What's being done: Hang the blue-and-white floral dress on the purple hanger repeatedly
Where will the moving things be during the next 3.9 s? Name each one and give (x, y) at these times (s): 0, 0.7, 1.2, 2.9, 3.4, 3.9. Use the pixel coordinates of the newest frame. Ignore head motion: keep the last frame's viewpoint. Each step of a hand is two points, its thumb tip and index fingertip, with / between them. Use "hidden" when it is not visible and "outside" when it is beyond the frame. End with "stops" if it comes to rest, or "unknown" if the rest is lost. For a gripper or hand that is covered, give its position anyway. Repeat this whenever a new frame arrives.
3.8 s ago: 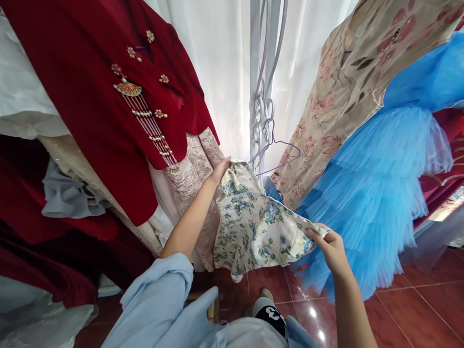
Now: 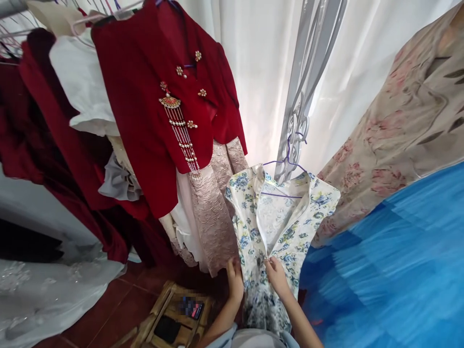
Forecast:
blue-and-white floral dress: (274, 236) (278, 220) (277, 236) (275, 220) (274, 217) (290, 225)
right hand: (264, 257)/(268, 268) (281, 186)/(279, 191) (286, 183)/(285, 187) (272, 240)/(273, 250) (255, 238)/(266, 224) (256, 253)/(254, 251)

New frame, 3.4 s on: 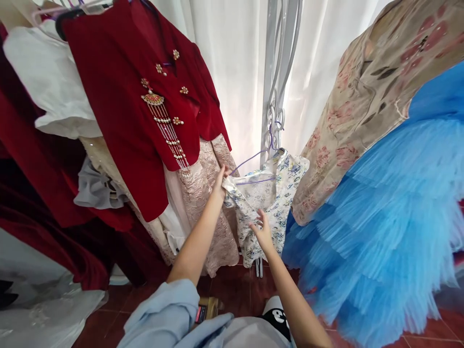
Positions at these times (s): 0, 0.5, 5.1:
blue-and-white floral dress: (265, 201) (279, 204) (267, 211)
left hand: (226, 164)/(228, 170) (252, 207)/(256, 213) unknown
right hand: (250, 223)/(258, 210) (253, 235)/(251, 234) (269, 235)/(271, 238)

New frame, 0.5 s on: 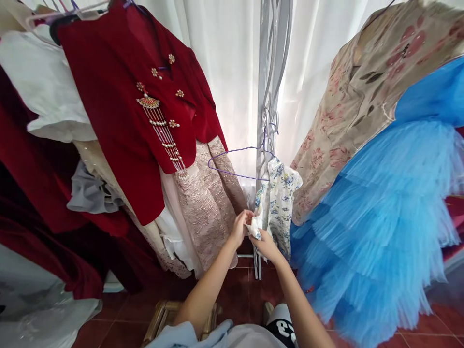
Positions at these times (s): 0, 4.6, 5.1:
blue-and-white floral dress: (276, 205) (264, 213) (266, 213)
right hand: (251, 237)/(248, 235) (266, 236)/(268, 239) (268, 244)/(271, 246)

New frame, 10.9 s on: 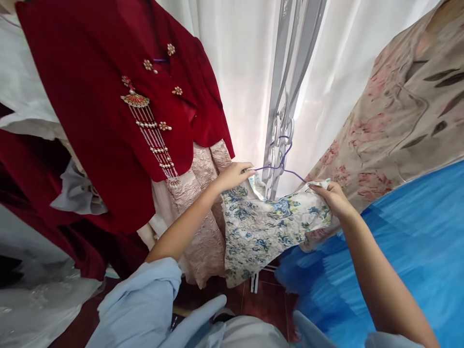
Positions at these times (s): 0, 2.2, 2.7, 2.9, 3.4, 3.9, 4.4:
blue-and-white floral dress: (265, 224) (262, 244) (265, 234) (265, 235) (259, 253) (271, 227) (255, 228)
right hand: (309, 187)/(309, 189) (258, 269)/(261, 284) (258, 246)/(258, 256) (269, 183)/(267, 190) (270, 189)/(270, 200) (261, 233)/(258, 241) (240, 242)/(241, 232)

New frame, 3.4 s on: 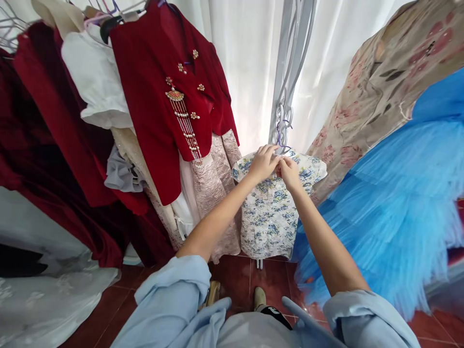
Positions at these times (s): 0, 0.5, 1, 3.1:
blue-and-white floral dress: (271, 204) (278, 189) (265, 195) hidden
left hand: (277, 160)/(278, 156) (287, 144)/(282, 150) (235, 165)/(236, 173) (253, 125)/(257, 116)
right hand: (277, 158)/(278, 166) (269, 197)/(267, 204) (253, 207)/(253, 201) unknown

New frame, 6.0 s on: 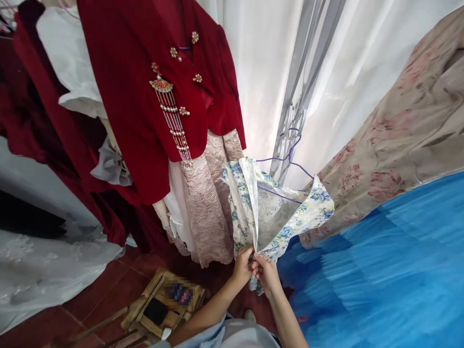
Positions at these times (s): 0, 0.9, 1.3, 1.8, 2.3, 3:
blue-and-white floral dress: (271, 215) (276, 216) (277, 221) (278, 203) (261, 212) (262, 285)
left hand: (257, 258)/(256, 261) (271, 270)/(268, 273) (294, 174)/(294, 176) (291, 157)/(287, 162) (230, 162)/(228, 171) (235, 267)/(232, 265)
right hand: (254, 253)/(256, 262) (293, 165)/(293, 171) (292, 176)/(293, 181) (263, 224)/(265, 234) (248, 225)/(252, 216) (294, 266)/(290, 261)

